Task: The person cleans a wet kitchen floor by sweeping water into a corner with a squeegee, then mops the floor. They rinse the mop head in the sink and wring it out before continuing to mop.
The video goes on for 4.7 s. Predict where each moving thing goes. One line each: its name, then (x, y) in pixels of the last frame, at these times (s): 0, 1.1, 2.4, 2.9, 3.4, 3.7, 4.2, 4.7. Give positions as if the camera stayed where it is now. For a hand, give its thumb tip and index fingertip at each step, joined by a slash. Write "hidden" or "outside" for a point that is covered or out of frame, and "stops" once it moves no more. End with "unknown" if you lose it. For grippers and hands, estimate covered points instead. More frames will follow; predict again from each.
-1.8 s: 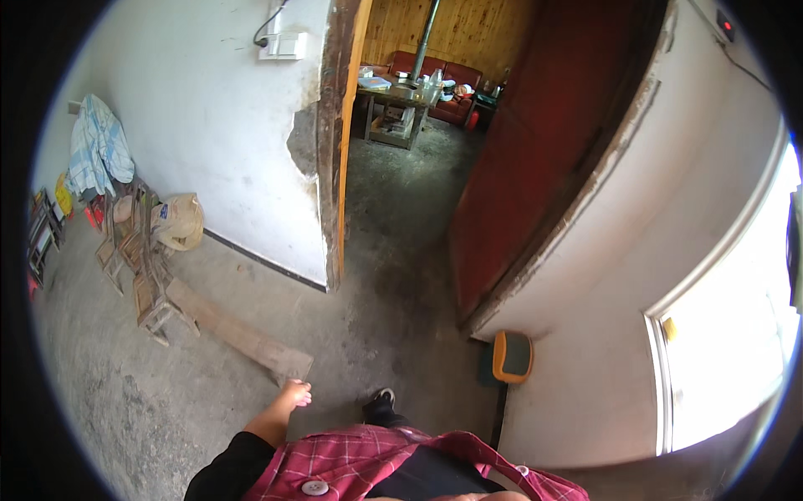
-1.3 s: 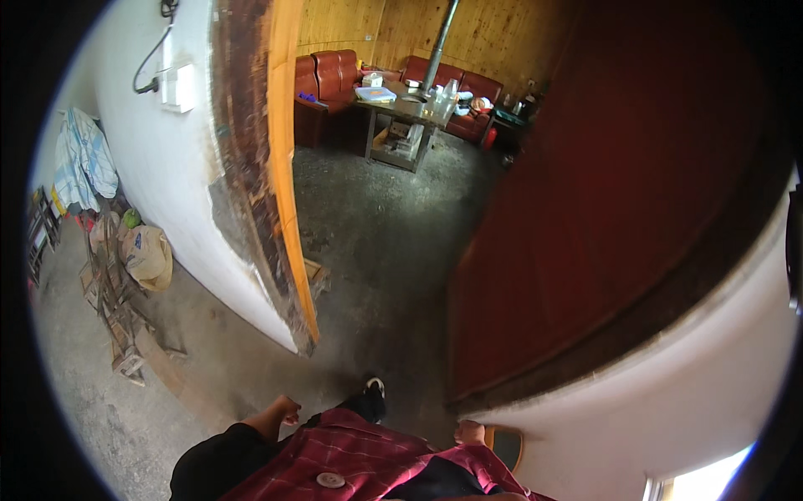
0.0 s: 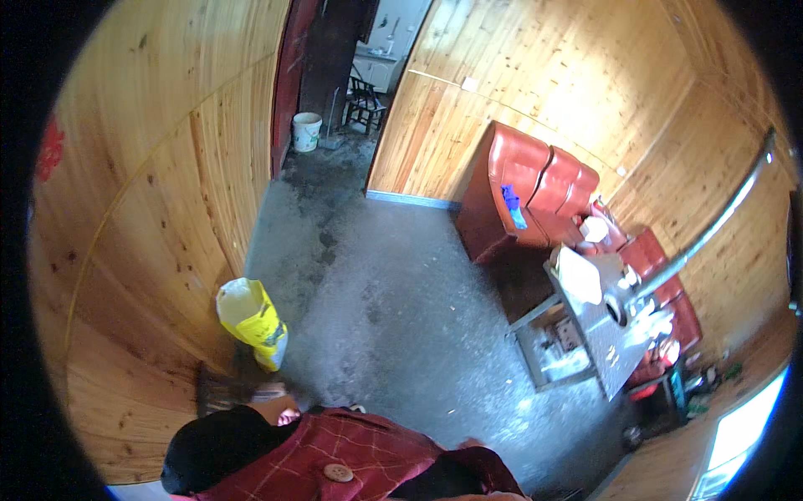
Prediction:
left hand: (317, 408)/(313, 410) (276, 232)/(276, 236) (325, 115)/(325, 116) (346, 115)/(344, 117) (385, 105)/(383, 107) (400, 104)/(397, 106) (427, 90)/(426, 95) (434, 95)/(435, 99)
right hand: (460, 454)/(464, 455) (362, 191)/(362, 195) (374, 150)/(377, 155) (389, 119)/(390, 124) (397, 80)/(396, 82) (417, 80)/(418, 81) (443, 94)/(443, 95) (436, 113)/(436, 118)

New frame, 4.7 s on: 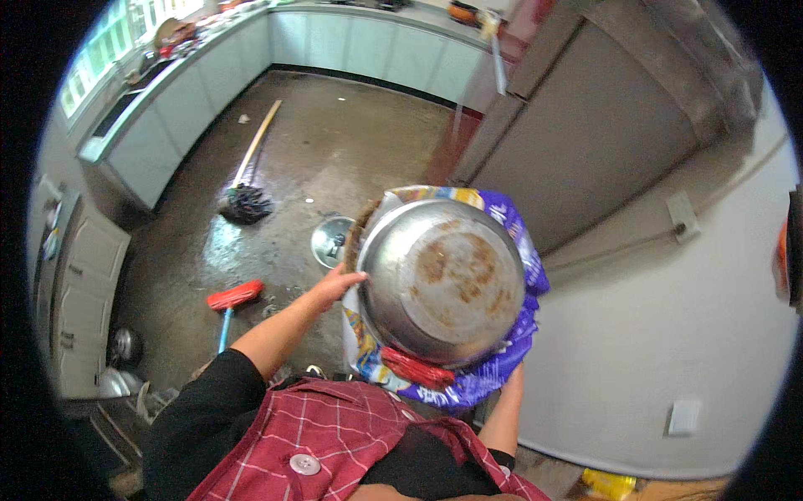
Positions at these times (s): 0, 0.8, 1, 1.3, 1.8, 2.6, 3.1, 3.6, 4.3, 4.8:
upturned steel basin on a wicker tray with purple bag: (442, 291) (440, 291) (434, 286) (436, 286) (392, 257) (202, 134) (121, 154) (68, 210) hidden hidden
left hand: (362, 276)/(362, 270) (369, 296)/(369, 278) (365, 297)/(362, 278) (369, 298)/(357, 271) (324, 287)/(326, 271) (174, 187)/(176, 181) (107, 194)/(109, 191) (65, 251)/(63, 251) (51, 318)/(50, 318) unknown
right hand: (512, 345)/(502, 340) (522, 348)/(513, 343) (522, 343)/(512, 338) (520, 337)/(510, 332) (501, 289)/(491, 282) (261, 103)/(256, 110) (163, 105)/(158, 114) (88, 156)/(85, 169) unknown

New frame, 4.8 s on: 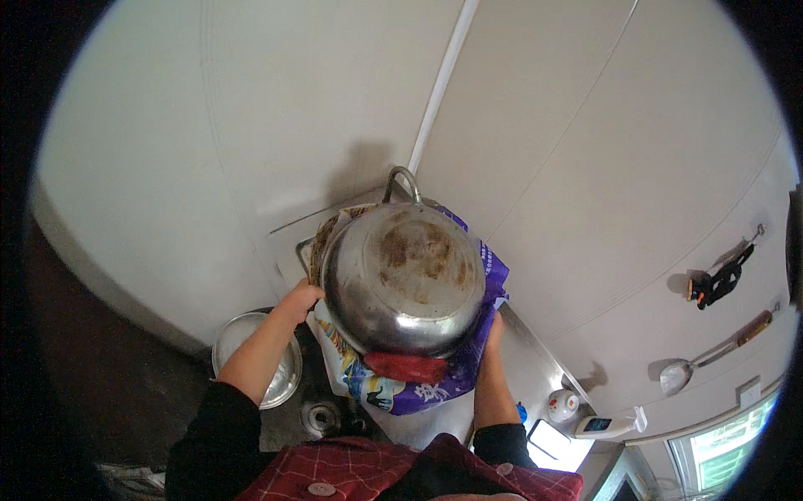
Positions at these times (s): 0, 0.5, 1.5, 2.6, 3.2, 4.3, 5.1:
upturned steel basin on a wicker tray with purple bag: (404, 288) (376, 292) (362, 248) (362, 248) (362, 248) (362, 248) hidden
left hand: (329, 295)/(334, 284) (298, 278)/(297, 270) (295, 271)/(285, 269) (638, 498)/(640, 500) unknown
right hand: (492, 307)/(479, 304) (470, 300)/(468, 295) (501, 496)/(502, 491) outside outside unknown

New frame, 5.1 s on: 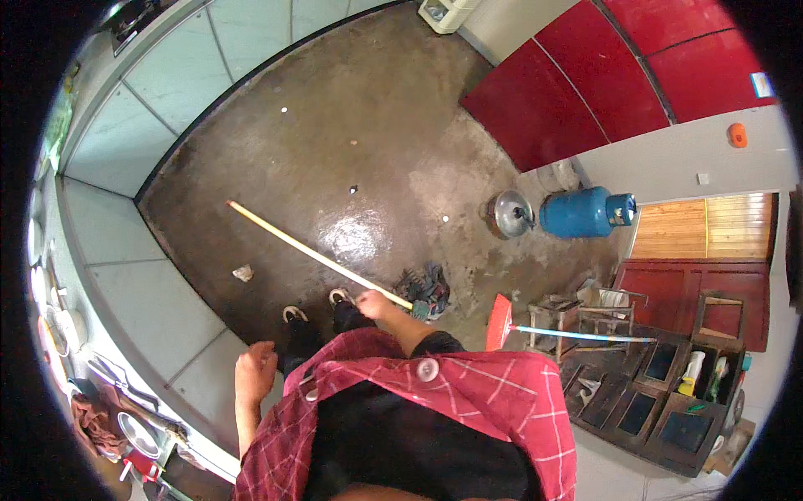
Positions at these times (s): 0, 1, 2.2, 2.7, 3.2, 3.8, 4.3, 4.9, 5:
rag mop with yellow wooden handle: (341, 269) (297, 241) (384, 276) (453, 160) (534, 35) (522, 13) outside (516, 6) outside
crumpled whitish scrap of wrapper: (243, 272) (243, 272) (204, 249) (259, 142) (333, 37) outside outside outside outside
left hand: (274, 359)/(272, 349) (242, 277)/(238, 281) (205, 252)/(203, 260) (251, 141)/(246, 145) (335, 37)/(329, 39) outside outside outside outside
right hand: (359, 302)/(360, 302) (318, 252)/(321, 241) (381, 286)/(388, 276) (432, 184)/(439, 187) (504, 55)/(504, 63) (501, 33)/(501, 38) (525, 13)/(524, 20) (516, 25)/(518, 32) (510, 14)/(511, 19)

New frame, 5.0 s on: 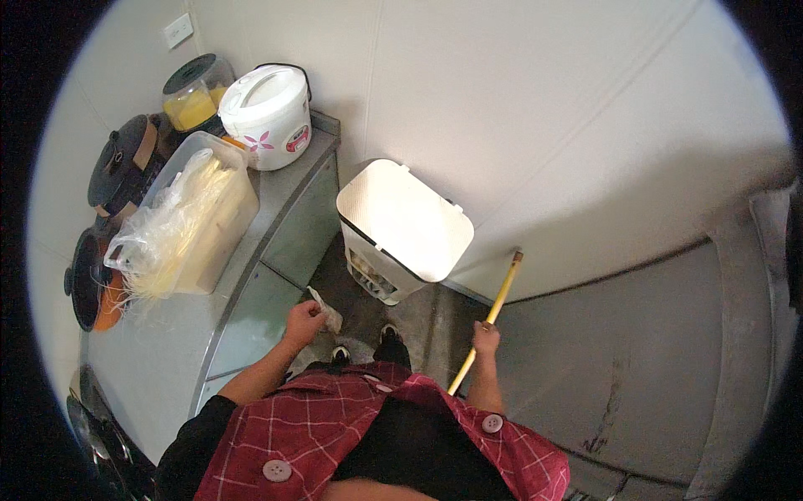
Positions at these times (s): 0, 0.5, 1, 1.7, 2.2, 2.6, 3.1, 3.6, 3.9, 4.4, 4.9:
rag mop with yellow wooden handle: (483, 332) (497, 268) (497, 268) (497, 268) (495, 291) (524, 373) (522, 444) outside outside outside outside
crumpled whitish scrap of wrapper: (326, 311) (347, 284) (386, 231) hidden hidden hidden hidden hidden hidden hidden hidden
cream trash bin lid: (405, 219) (402, 223) (437, 178) (415, 223) (415, 223) (415, 223) (415, 223) (415, 223) hidden hidden hidden
left hand: (326, 313)/(319, 313) (347, 289)/(338, 293) (384, 231)/(380, 234) (330, 296)/(330, 296) (336, 336)/(336, 338) (375, 315)/(374, 311) (496, 402)/(505, 399) outside outside outside outside
right hand: (480, 324)/(484, 327) (453, 262)/(451, 268) (498, 219)/(493, 227) (445, 309)/(450, 309) (458, 301)/(464, 308) (468, 352)/(472, 354) (469, 390)/(475, 392) (472, 466)/(476, 467) outside outside outside

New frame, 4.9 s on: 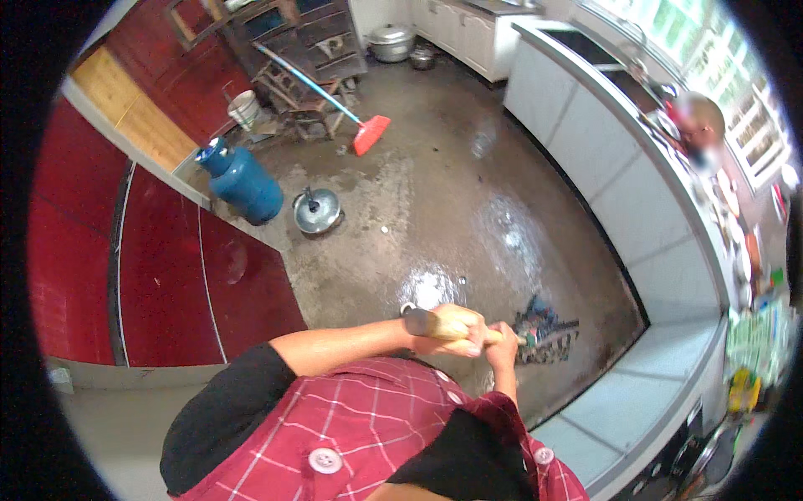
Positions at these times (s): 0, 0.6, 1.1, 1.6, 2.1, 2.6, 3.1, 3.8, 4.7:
rag mop with yellow wooden handle: (487, 334) (474, 227) (437, 108) (365, 64) (313, 110) (330, 191) (336, 226) (378, 265) (378, 265)
metal pot with glass lid and black handles: (317, 210) (317, 210) (317, 210) (317, 210) (317, 210) (317, 210) (317, 210) (320, 214) (334, 197)
left hand: (475, 353)/(468, 346) (462, 190)/(459, 192) (423, 66)/(420, 65) (337, 33)/(330, 35) (282, 76)/(278, 74) (250, 189)/(256, 190) (263, 246)/(266, 246) (349, 222)/(348, 224) (335, 205)/(339, 207)
right hand: (485, 330)/(492, 332) (479, 255)/(487, 259) (447, 136)/(450, 139) (354, 93)/(355, 89) (324, 119)/(319, 114) (353, 153)/(351, 156) (333, 174)/(332, 175) (299, 204)/(297, 204) (330, 167)/(335, 165)

